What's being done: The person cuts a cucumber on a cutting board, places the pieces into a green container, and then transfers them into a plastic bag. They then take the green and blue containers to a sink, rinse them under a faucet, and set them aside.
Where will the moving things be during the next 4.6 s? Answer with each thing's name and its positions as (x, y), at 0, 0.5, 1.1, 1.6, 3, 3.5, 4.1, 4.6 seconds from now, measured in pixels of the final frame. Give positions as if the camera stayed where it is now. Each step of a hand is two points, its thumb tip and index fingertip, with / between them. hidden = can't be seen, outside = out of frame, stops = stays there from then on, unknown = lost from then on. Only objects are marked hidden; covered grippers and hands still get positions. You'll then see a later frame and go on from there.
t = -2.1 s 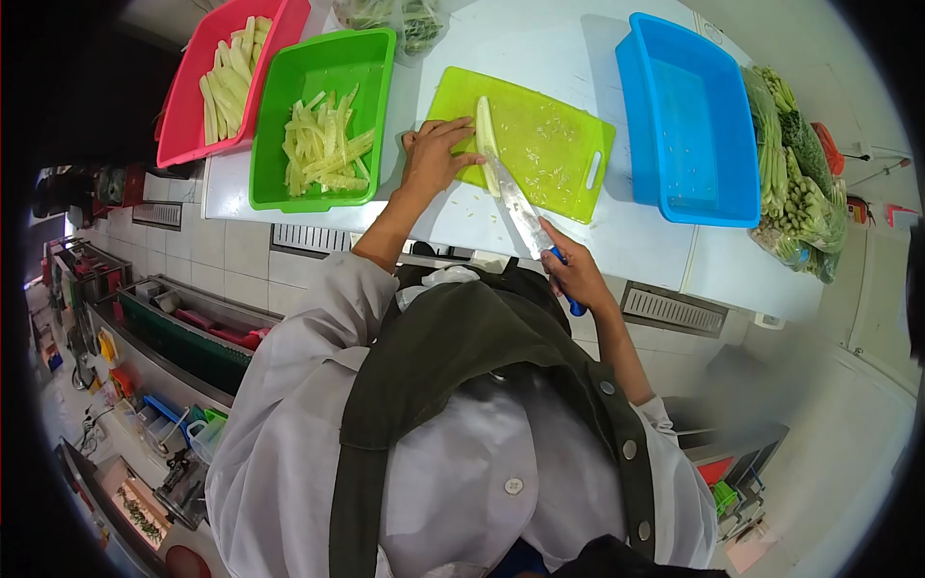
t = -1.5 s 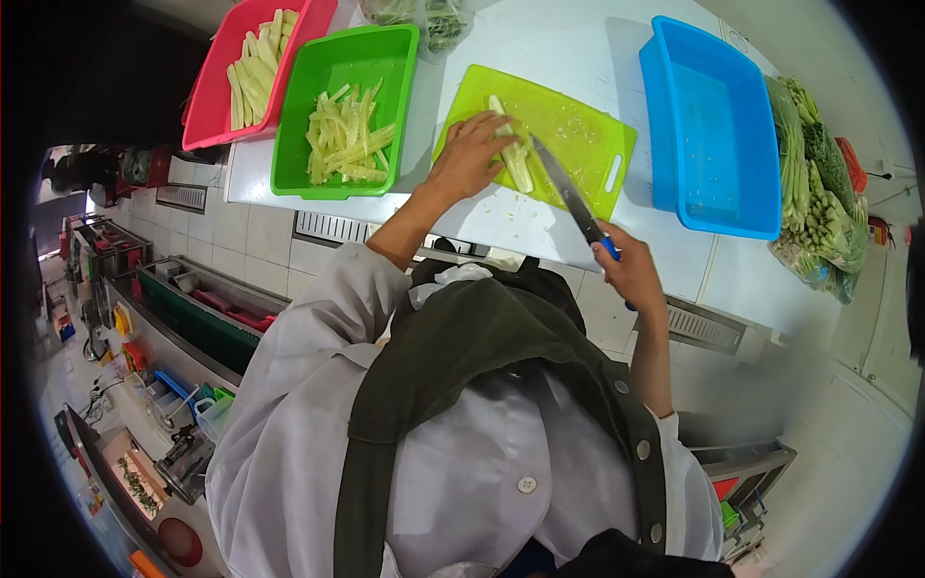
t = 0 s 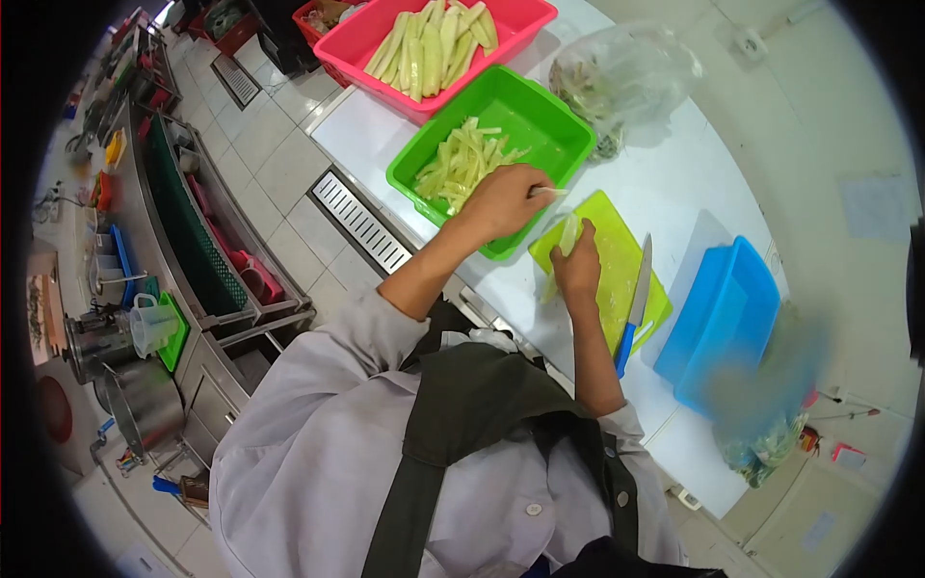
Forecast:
blue-handled kitchen knife: (637, 303) (637, 303) (637, 303) (637, 303) (625, 313) (631, 306) (615, 330) (612, 325)
peeled cucumber piece: (564, 249) (519, 46) hidden hidden hidden hidden hidden hidden
peeled cucumber piece: hidden hidden (694, 316) (716, 303) (609, 291) (607, 290) (598, 302) (605, 292)
cucumber core strip: (546, 191) (502, 196) (533, 212) hidden hidden hidden hidden hidden
left hand: (550, 204)/(543, 190) (473, 206)/(480, 190) (527, 216)/(541, 188) (680, 314)/(675, 288) (627, 274)/(630, 254) (626, 271)/(627, 254) (622, 279)/(622, 263) (617, 278)/(617, 264)
right hand: (556, 249)/(585, 221) (560, 69)/(576, 49) (692, 317)/(699, 310) (707, 320)/(724, 301) (624, 342)/(642, 316) (633, 333)/(645, 305) (615, 355)/(629, 328) (612, 347)/(628, 322)

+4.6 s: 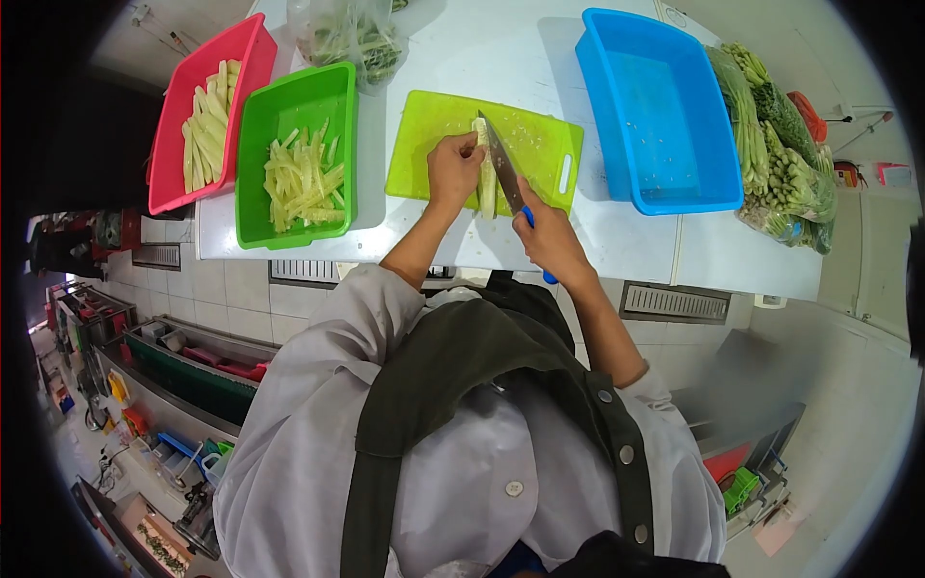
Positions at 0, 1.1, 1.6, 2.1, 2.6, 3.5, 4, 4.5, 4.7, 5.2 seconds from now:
blue-handled kitchen knife: (515, 194) (523, 256) (563, 224) (511, 181) (505, 174) (526, 262) (518, 238) (520, 232) (517, 234) (497, 192)
left hand: (482, 148)/(475, 136) (471, 156)/(487, 133) (476, 179)/(461, 164) (480, 157)/(467, 141) (477, 155)/(467, 142) (476, 155)/(467, 141) (478, 163)/(463, 137) stops
right hand: (521, 216)/(521, 178) (534, 291)/(537, 250) (571, 256)/(576, 221) (514, 205)/(518, 173) (507, 195)/(512, 162) (539, 305)/(544, 263) (528, 273)/(534, 234) (531, 271)/(537, 230) (528, 271)/(533, 231) (504, 236)/(515, 199)

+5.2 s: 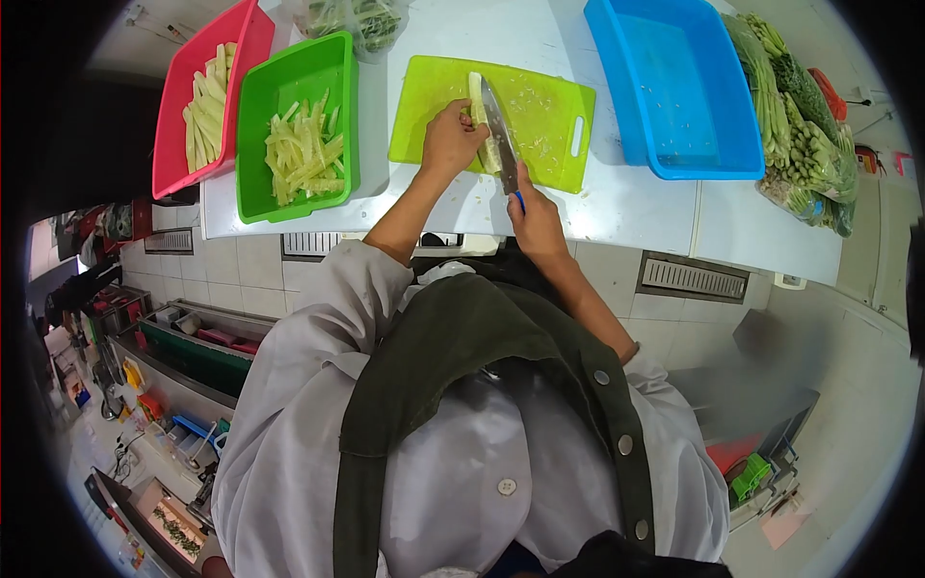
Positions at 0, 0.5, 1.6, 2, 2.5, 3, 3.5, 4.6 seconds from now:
blue-handled kitchen knife: (506, 156) (506, 159) (547, 127) (546, 132) (546, 132) (546, 132) (546, 132) (566, 160)
peeled cucumber piece: (483, 123) (482, 123) (520, 120) (512, 122) (486, 114) (486, 114) (486, 114) (493, 125)
cucumber core strip: hidden hidden hidden (476, 122) (468, 126) (473, 131) (431, 87) hidden
left hand: (486, 130)/(469, 106) (487, 129)/(467, 108) (504, 130)/(492, 120) (480, 120)/(472, 104) (472, 124)/(464, 108) (475, 132)/(468, 116) (426, 83)/(419, 74) (481, 129)/(469, 122)
right hand: (512, 200)/(524, 162) (510, 184)/(514, 152) (545, 170)/(548, 144) (515, 170)/(516, 144) (489, 179)/(499, 144) (492, 169)/(500, 157) (496, 115)/(503, 102) (571, 215)/(573, 184)

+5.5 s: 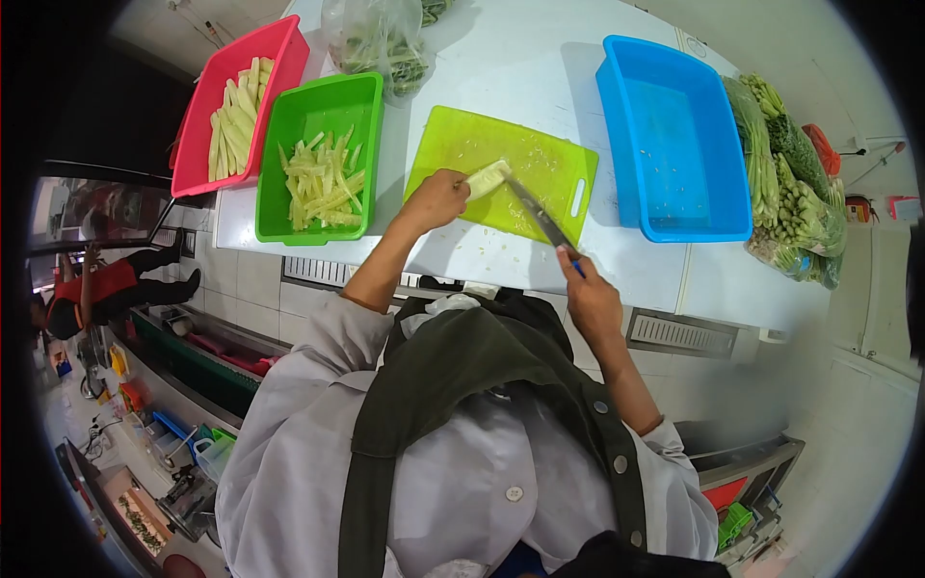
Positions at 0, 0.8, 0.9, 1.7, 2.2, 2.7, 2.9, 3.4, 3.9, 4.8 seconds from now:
blue-handled kitchen knife: (551, 231) (538, 225) (554, 205) (512, 168) (527, 169) (543, 157) (534, 116) (529, 214) (557, 265) (301, 289)
lime green cutting board: (502, 175) (502, 175) (502, 175) (502, 175) (502, 175) (496, 180) (486, 184) (497, 219) (471, 221) (274, 256)
peeled cucumber piece: (478, 185) (461, 187) (457, 189) (225, 140) hidden hidden hidden hidden hidden hidden
left hand: (464, 188)/(462, 196) (448, 189)/(450, 201) (443, 197)/(448, 204) (229, 148)/(228, 141) (488, 233)/(489, 224) (541, 266)/(544, 272) (578, 271)/(581, 275) (510, 305)/(513, 299) (469, 295)/(467, 282) (236, 335)/(241, 325)
right hand: (577, 280)/(561, 251) (571, 271)/(555, 244) (582, 257)/(570, 230) (536, 215)/(533, 179) (589, 213)/(590, 190) (580, 202)/(586, 187) (568, 162)/(578, 149) (569, 268)/(576, 251) (559, 315)/(561, 308) (365, 317)/(342, 289)

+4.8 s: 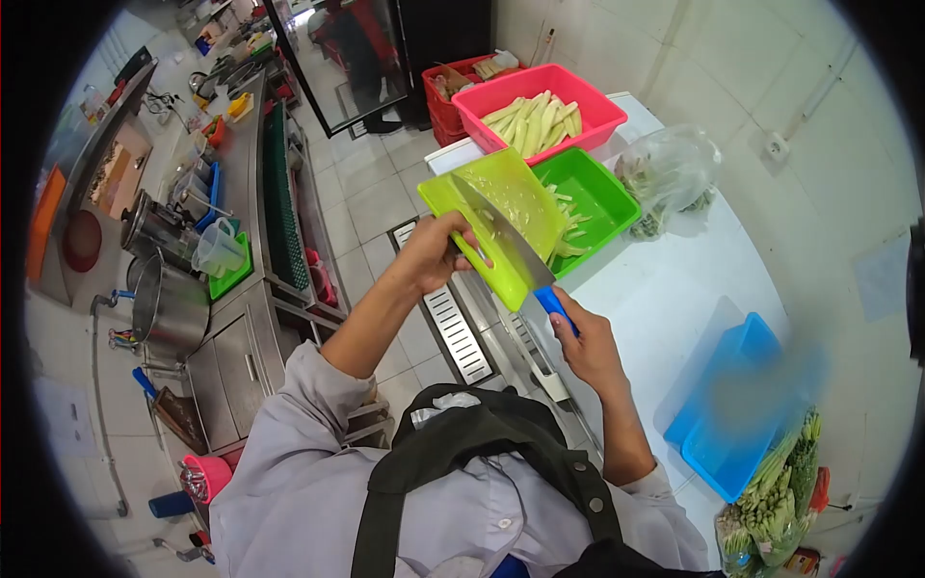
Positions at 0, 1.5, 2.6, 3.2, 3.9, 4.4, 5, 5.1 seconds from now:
blue-handled kitchen knife: (526, 262) (597, 237) (608, 262) (604, 287) (671, 352) (644, 335) stops
lime green cutting board: (494, 223) (501, 219) (438, 238) (465, 254) (656, 353) (656, 342) stops
green plastic tub: (584, 207) (584, 207) (584, 207) (584, 207) (584, 207) (584, 207) (558, 229) (562, 250)
left hand: (466, 225)/(475, 226) (449, 191)/(455, 199) (361, 240)/(367, 245) (363, 265)/(369, 277) (626, 366)/(631, 371) (555, 326)/(553, 339) (419, 253)/(428, 256) (428, 240)/(438, 245)
right hand: (553, 319)/(555, 292) (604, 285)/(608, 269) (629, 312)/(623, 280) (624, 325)/(608, 325) (659, 404)/(675, 386) (617, 324)/(621, 301) (529, 285)/(533, 273) (551, 304)/(553, 302)

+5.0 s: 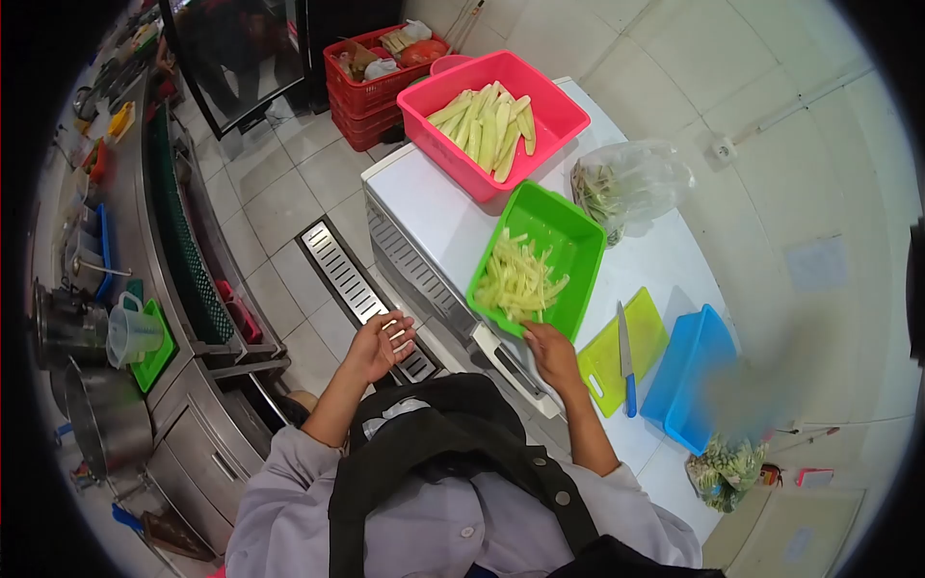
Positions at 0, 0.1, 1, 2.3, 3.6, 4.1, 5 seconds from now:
empty clear plastic bag: hidden hidden (347, 340) (247, 238) (310, 182) (258, 260) (250, 241)
left hand: (391, 314)/(400, 314) (401, 301)/(412, 302) (347, 323)/(347, 323) (232, 242)/(235, 237) (269, 178)/(259, 172) (235, 276)/(222, 269) (223, 261)/(225, 255)
right hand: (527, 337)/(526, 321) (548, 350)/(546, 345) (385, 298)/(370, 288) (280, 218)/(286, 223) (410, 188)/(422, 145) (291, 220)/(277, 207) (277, 203)/(279, 210)

